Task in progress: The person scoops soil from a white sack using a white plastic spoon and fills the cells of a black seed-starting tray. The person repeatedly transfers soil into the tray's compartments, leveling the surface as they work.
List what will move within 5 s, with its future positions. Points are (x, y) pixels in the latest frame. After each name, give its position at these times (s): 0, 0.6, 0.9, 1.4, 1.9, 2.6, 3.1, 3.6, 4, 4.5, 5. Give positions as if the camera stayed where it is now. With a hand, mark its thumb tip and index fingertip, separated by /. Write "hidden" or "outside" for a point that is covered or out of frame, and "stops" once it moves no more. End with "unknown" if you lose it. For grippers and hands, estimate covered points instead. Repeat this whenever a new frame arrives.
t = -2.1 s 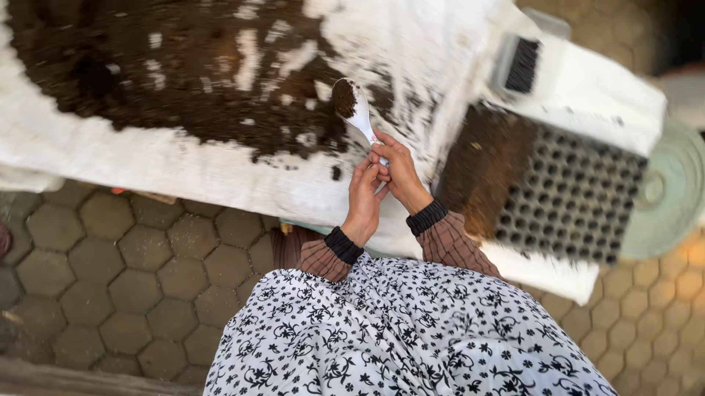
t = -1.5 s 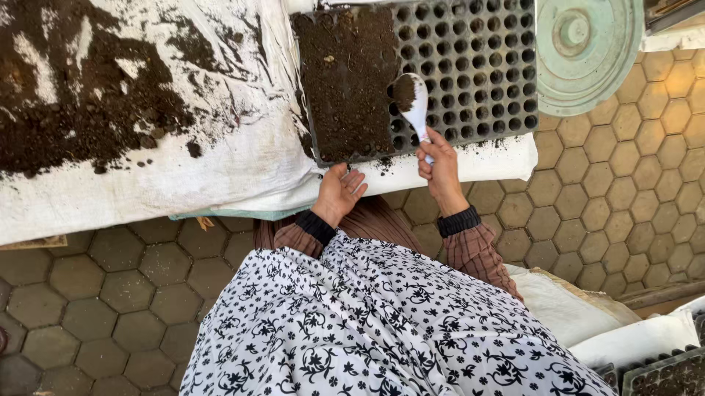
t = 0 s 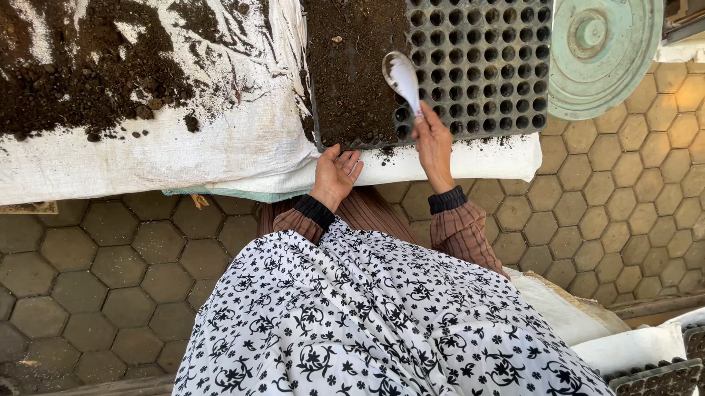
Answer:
white plastic spoon: (405, 85) (395, 93) (322, 93) (145, 96) outside outside (50, 98) (359, 112) (465, 146) (455, 140) (460, 127)
left hand: (337, 147)/(341, 146) (339, 147)/(343, 146) (330, 145)/(340, 145) (207, 130)/(212, 132) (24, 115)/(23, 98) (15, 120)/(38, 115) (122, 137)/(136, 121) (355, 178)/(362, 171) (373, 169)/(376, 167) stops
right hand: (419, 121)/(421, 104) (408, 123)/(403, 114) (345, 121)/(341, 113) (184, 117)/(183, 104) outside (4, 111)/outside (94, 109)/(88, 98) (385, 147)/(376, 129) (467, 181)/(467, 164) (456, 174)/(461, 158) (457, 163)/(462, 147)

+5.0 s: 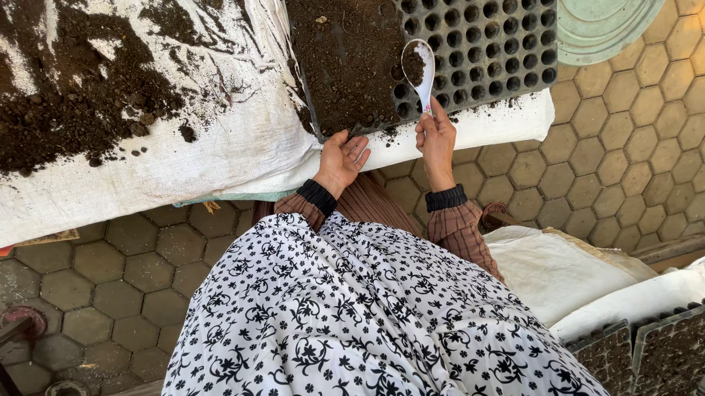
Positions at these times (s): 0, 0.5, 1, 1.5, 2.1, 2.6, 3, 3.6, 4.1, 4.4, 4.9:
white plastic spoon: (422, 77) (421, 67) (414, 69) (419, 88) (415, 97) (282, 79) (49, 94) outside outside outside (16, 128)
left hand: (343, 133)/(348, 131) (344, 132)/(348, 131) (344, 132)/(349, 130) (343, 133)/(348, 131) (345, 135)/(350, 133) (316, 120)/(325, 122) (129, 118)/(128, 104) outside (52, 154)/(59, 135) (52, 150)/(57, 133) (91, 145)/(99, 128)
right hand: (425, 116)/(429, 98) (422, 107)/(430, 86) (420, 109)/(424, 90) (425, 127)/(433, 107) (427, 132)/(427, 117) (312, 109)/(308, 99) (94, 109)/(90, 94) outside (17, 141)/outside (31, 131)/(15, 121) (52, 126)/(51, 118)

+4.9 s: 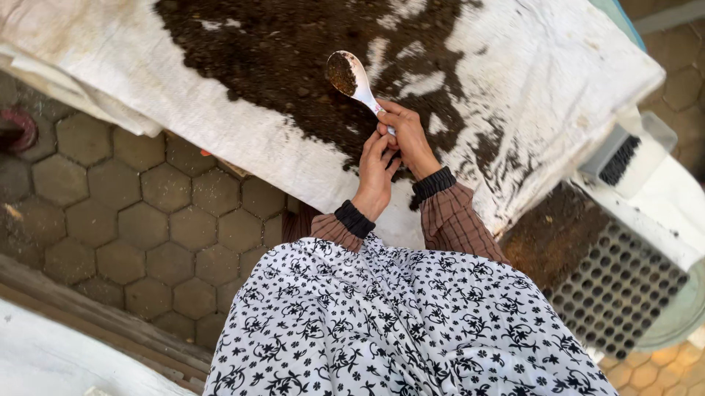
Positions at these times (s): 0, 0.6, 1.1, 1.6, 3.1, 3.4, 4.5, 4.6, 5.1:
white plastic spoon: (358, 87) (541, 249) (569, 329) (546, 324) (553, 313) (554, 300) (382, 110) (376, 107) (321, 76)
left hand: (383, 139)/(386, 129) (488, 266)/(486, 257) (482, 290)/(477, 286) (484, 284)/(479, 278) (486, 286)/(483, 282) (486, 285)/(483, 282) (380, 174)/(386, 166) (376, 169)/(382, 162) (366, 170)/(374, 162)
right hand: (383, 112)/(376, 100) (542, 283)/(540, 265) (559, 356)/(560, 343) (534, 348)/(540, 337) (541, 341)/(548, 330) (544, 327)/(549, 316) (397, 146)/(399, 125) (390, 139)/(391, 119) (343, 104)/(341, 86)

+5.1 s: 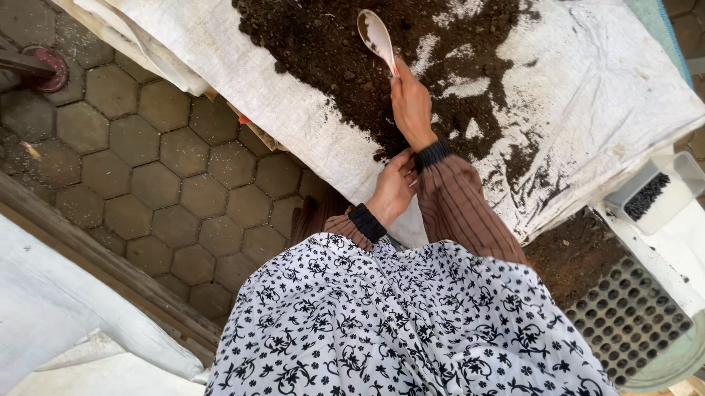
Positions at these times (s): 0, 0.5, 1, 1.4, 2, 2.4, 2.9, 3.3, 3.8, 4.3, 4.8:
white plastic spoon: (379, 43) (397, 86) (528, 228) (552, 351) (552, 352) (563, 360) (561, 361) (551, 347) (549, 335) (564, 310) (543, 291)
left hand: (404, 155)/(412, 149) (403, 152)/(412, 146) (497, 230)/(498, 223) (495, 311)/(488, 310) (497, 301)/(490, 293) (497, 301)/(490, 294) (499, 303)/(493, 296) (496, 300)/(492, 294) (499, 301)/(494, 296) (490, 296)/(488, 293) (482, 290)/(482, 288)
right hand: (396, 79)/(398, 58) (416, 113)/(408, 100) (529, 264)/(526, 246) (536, 374)/(540, 361) (533, 369)/(540, 361) (543, 379)/(548, 369) (539, 379)/(554, 375) (535, 370)/(543, 361) (536, 362)/(542, 351) (549, 336)/(553, 324) (536, 320)/(538, 307)

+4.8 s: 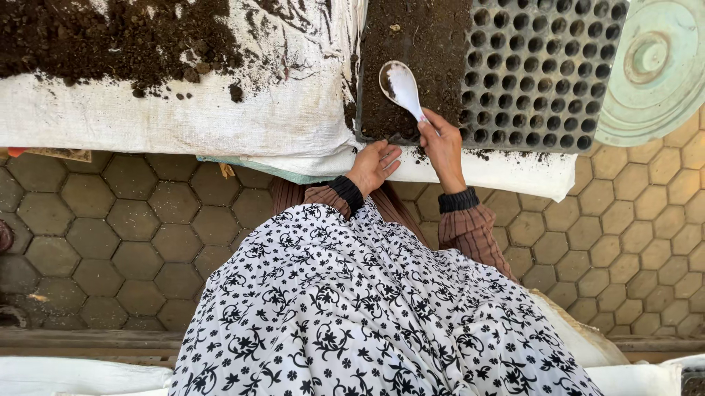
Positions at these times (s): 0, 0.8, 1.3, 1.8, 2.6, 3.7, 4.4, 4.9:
white plastic spoon: (404, 93) (285, 60) (26, 43) (5, 7) (305, 27) (525, 56) stops
left hand: (383, 143)/(387, 141) (330, 109)/(339, 110) (135, 82)/(138, 76) (68, 56)/(71, 44) (317, 88)/(333, 81) (403, 170)/(406, 168) stops
right hand: (420, 125)/(419, 111) (318, 89)/(315, 82) (71, 61)/(72, 53) (41, 19)/(34, 9) (333, 68)/(328, 52) (520, 95)/(526, 78) stops

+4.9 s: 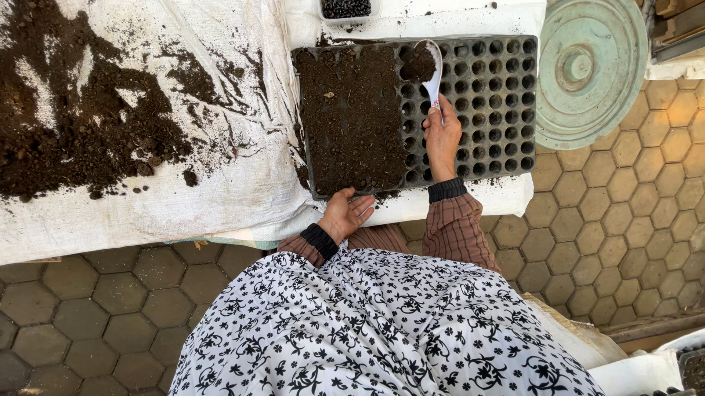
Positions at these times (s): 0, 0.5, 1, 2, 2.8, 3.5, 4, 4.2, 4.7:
white plastic spoon: (431, 75) (426, 65) (423, 61) (421, 72) (422, 80) (64, 165) outside outside (27, 170)
left hand: (350, 192)/(356, 192) (351, 193)/(355, 191) (350, 193)/(355, 191) (351, 192)/(357, 191) (350, 192)/(359, 192) (167, 178)/(172, 161) (41, 219)/(59, 201) (37, 226)/(53, 211) (82, 201)/(91, 186)
right hand: (433, 109)/(438, 94) (430, 101)/(434, 84) (427, 98)/(434, 78) (431, 111)/(437, 93) (427, 115)/(433, 100) (107, 174)/(102, 164) outside (26, 175)/(14, 168) (73, 171)/(67, 164)

